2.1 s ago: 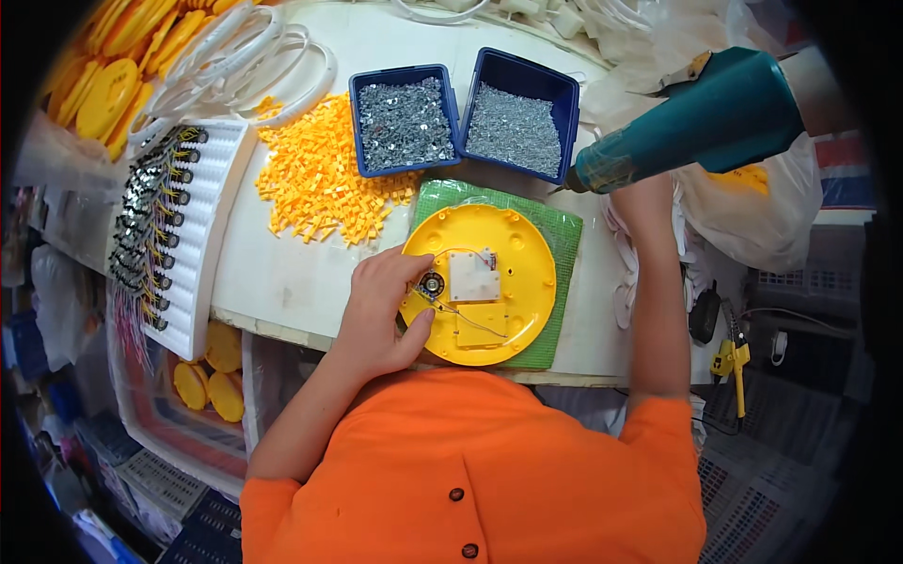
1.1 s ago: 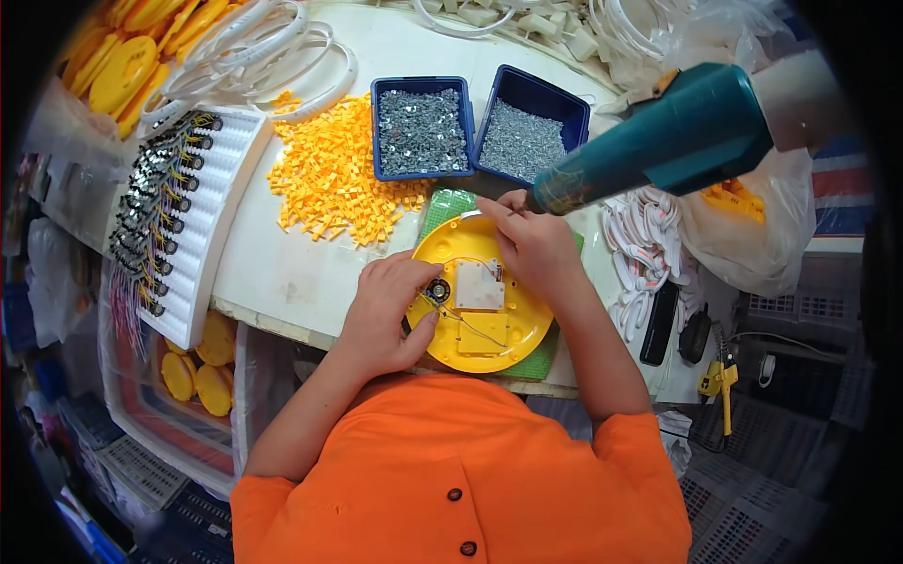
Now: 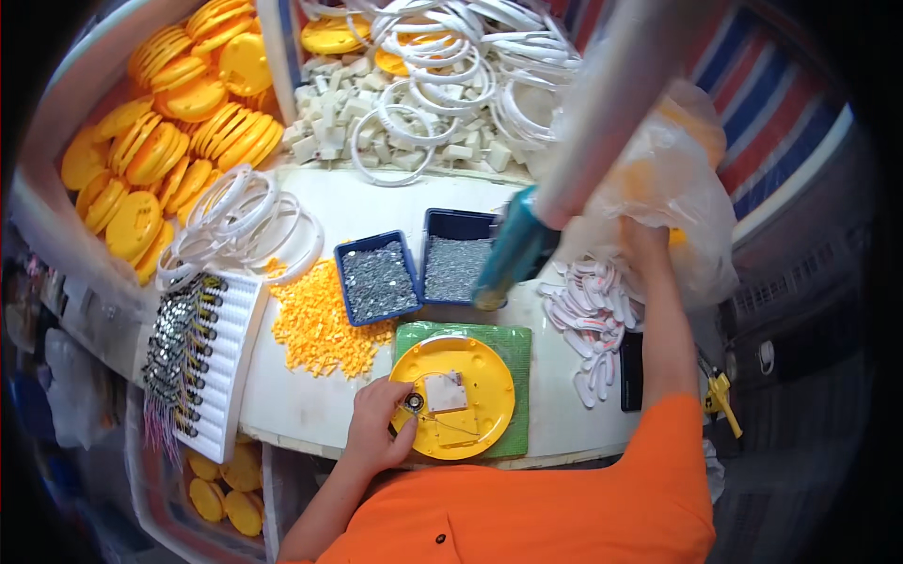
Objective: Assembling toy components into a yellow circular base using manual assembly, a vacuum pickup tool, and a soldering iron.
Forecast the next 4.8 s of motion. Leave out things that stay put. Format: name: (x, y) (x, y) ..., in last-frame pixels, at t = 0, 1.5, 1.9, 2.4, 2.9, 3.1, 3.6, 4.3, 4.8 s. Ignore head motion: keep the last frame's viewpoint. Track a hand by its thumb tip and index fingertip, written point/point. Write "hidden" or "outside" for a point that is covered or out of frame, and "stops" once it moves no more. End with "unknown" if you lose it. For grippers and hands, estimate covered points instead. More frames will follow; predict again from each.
yellow round cover with center hole: hidden (389, 368) (402, 407) (395, 396) (380, 424) (389, 426) (384, 414) (393, 415) (406, 404)
white plastic ring: hidden hidden (271, 241) (263, 159) (384, 433) (399, 432) (399, 417) (400, 420) (406, 408)
left hand: (410, 423)/(410, 391) (308, 346)/(321, 313) (288, 276)/(291, 272) (210, 150)/(217, 135) (391, 365)/(417, 348) (311, 338)/(316, 301) (323, 409)/(348, 384) (296, 405)/(345, 376) (325, 400)/(338, 373)
right hand: (621, 215)/(626, 205) (472, 389)/(455, 365) (472, 418)/(457, 393) (464, 409)/(450, 391) (445, 410)/(431, 402) (456, 413)/(437, 404) (479, 380)/(464, 361) (466, 376)/(455, 353) (471, 382)/(460, 382)

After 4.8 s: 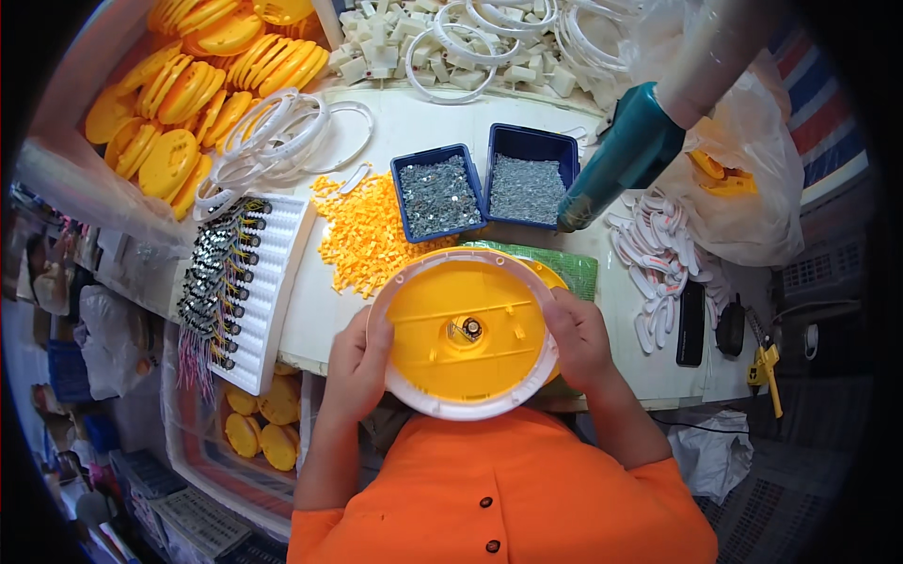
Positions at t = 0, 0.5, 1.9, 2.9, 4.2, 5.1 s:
yellow circular base with battery compartment: (547, 278) (547, 278) (504, 328) (516, 327) (523, 344) (519, 317)
yellow round cover with center hole: (464, 330) (442, 308) (575, 309) (515, 323) (524, 298) hidden
white plastic ring: (464, 334) (444, 307) hidden hidden hidden hidden
white label insert with red lettering: (511, 258) (511, 258) (511, 258) hidden (534, 307) hidden
left hand: (377, 322)/(391, 293) (351, 297)/(368, 280) (451, 323)/(449, 300) (446, 326)/(458, 298) (483, 347)/(473, 293) (476, 371)/(493, 346)
right hand: (536, 310)/(523, 310) (505, 363)/(493, 326) (590, 322)/(593, 290) (522, 338)/(522, 313) (580, 332)/(565, 291) (557, 227)/(556, 211)

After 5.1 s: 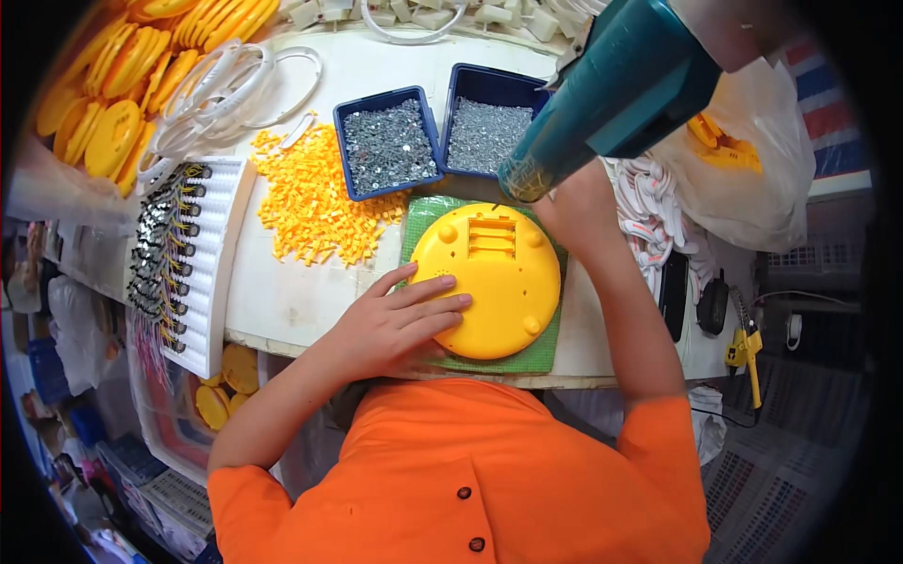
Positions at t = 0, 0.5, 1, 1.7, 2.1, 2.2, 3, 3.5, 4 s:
left hand: (434, 344)/(453, 318) (483, 149)/(485, 134) (484, 146)/(479, 139) (413, 262)/(417, 250) (440, 312)/(445, 302) (439, 312)/(446, 302) (460, 144)/(458, 133) (459, 149)/(455, 142) (434, 207)/(434, 201)
right hand: (531, 183)/(530, 165) (522, 152)/(527, 148) (541, 164)/(545, 162) (581, 245)/(576, 232) (562, 259)/(561, 255) (550, 266)/(551, 259) (561, 192)/(563, 181) (530, 154)/(536, 150) (535, 208)/(541, 198)

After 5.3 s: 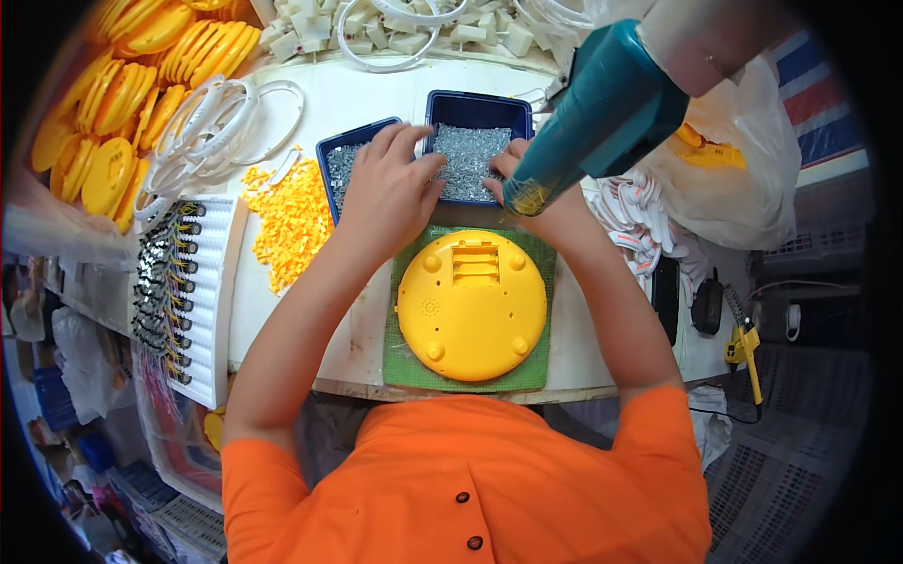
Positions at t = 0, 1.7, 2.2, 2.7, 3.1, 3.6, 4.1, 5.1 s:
teal electric screwdriver: (600, 113) (600, 113) (600, 113) (600, 113) (600, 113) (600, 113) (600, 113) (590, 280)
left hand: (434, 182)/(439, 170) (402, 291)/(400, 282) (424, 236)/(426, 210) (454, 173)/(449, 163) (438, 192)/(433, 184) (400, 319)/(396, 310) (436, 371)/(434, 361) (506, 269)/(505, 239)
right hand: (498, 179)/(502, 167) (534, 195)/(528, 181) (497, 169)/(501, 165) (579, 274)/(585, 269) (525, 368)/(530, 359) (522, 365)/(533, 357) (596, 220)/(544, 141) (638, 299)/(536, 245)

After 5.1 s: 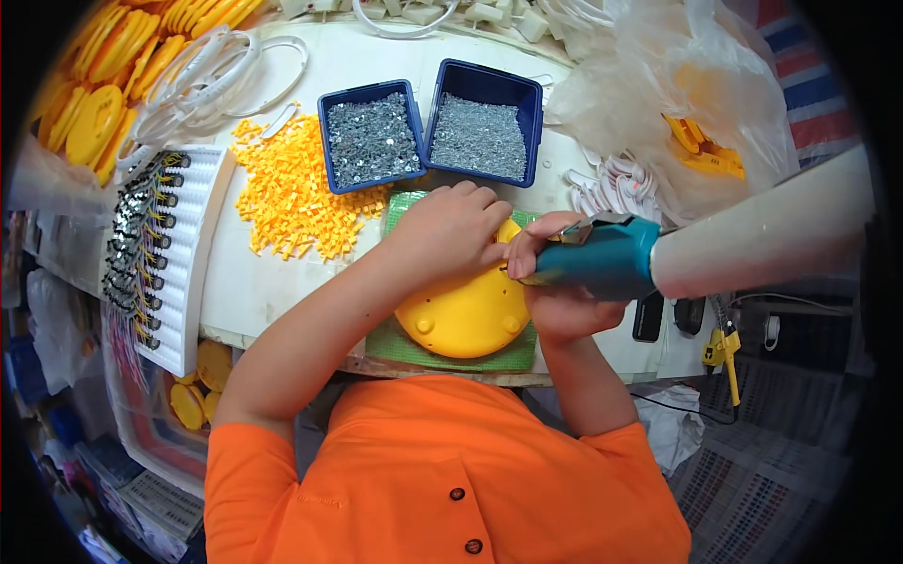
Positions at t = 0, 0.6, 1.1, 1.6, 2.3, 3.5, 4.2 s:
teal electric screwdriver: (593, 259) (613, 291) (510, 323) (609, 264) (466, 221) (520, 160) (596, 184)
left hand: (498, 246)/(499, 216) (506, 248)/(495, 221) (515, 257)/(503, 220) (442, 254)/(429, 209) (436, 271)/(399, 218) (465, 234)/(449, 194) (524, 254)/(503, 219)
right hand: (640, 282)/(540, 219) (661, 317)/(524, 229) (500, 348)/(420, 303) (680, 307)/(497, 195) (521, 234)/(384, 213) (593, 176)/(462, 131) (646, 209)/(547, 156)

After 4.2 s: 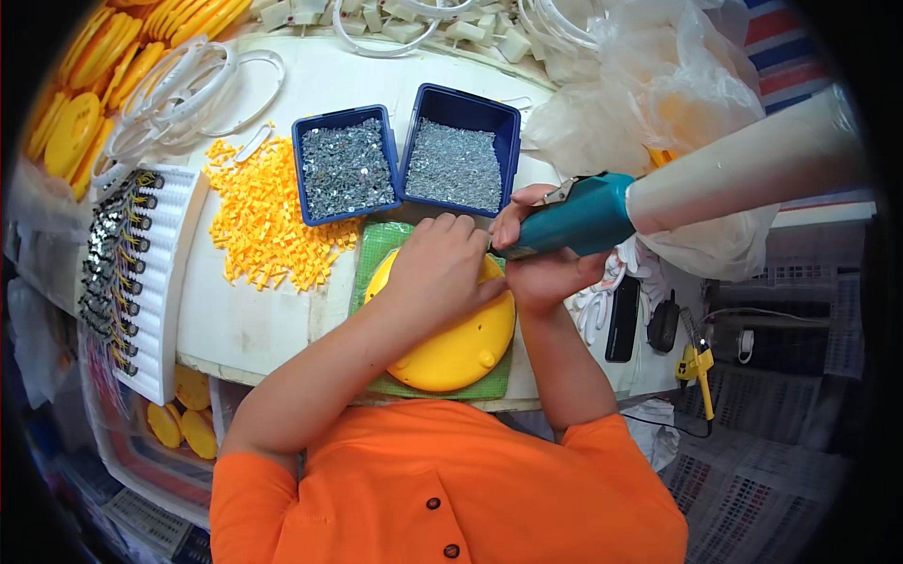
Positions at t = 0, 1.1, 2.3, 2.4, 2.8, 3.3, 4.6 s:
yellow circular base with battery compartment: (440, 316) (432, 312) (436, 307) (437, 308) (440, 309) (437, 309) (450, 295)
teal electric screwdriver: (571, 219) (594, 313) (564, 403) (579, 405) (510, 409) (498, 408) (582, 105)
left hand: (497, 284)/(476, 249) (504, 339)/(506, 301) (464, 368)/(481, 329) (458, 373)/(478, 330) (402, 374)/(424, 328) (407, 372)/(424, 333) (422, 351)/(416, 275)
right hand: (622, 245)/(523, 189) (634, 349)/(559, 278) (588, 418)/(501, 353) (606, 412)/(516, 345) (536, 407)/(431, 367) (454, 415)/(403, 368) (562, 292)/(564, 193)

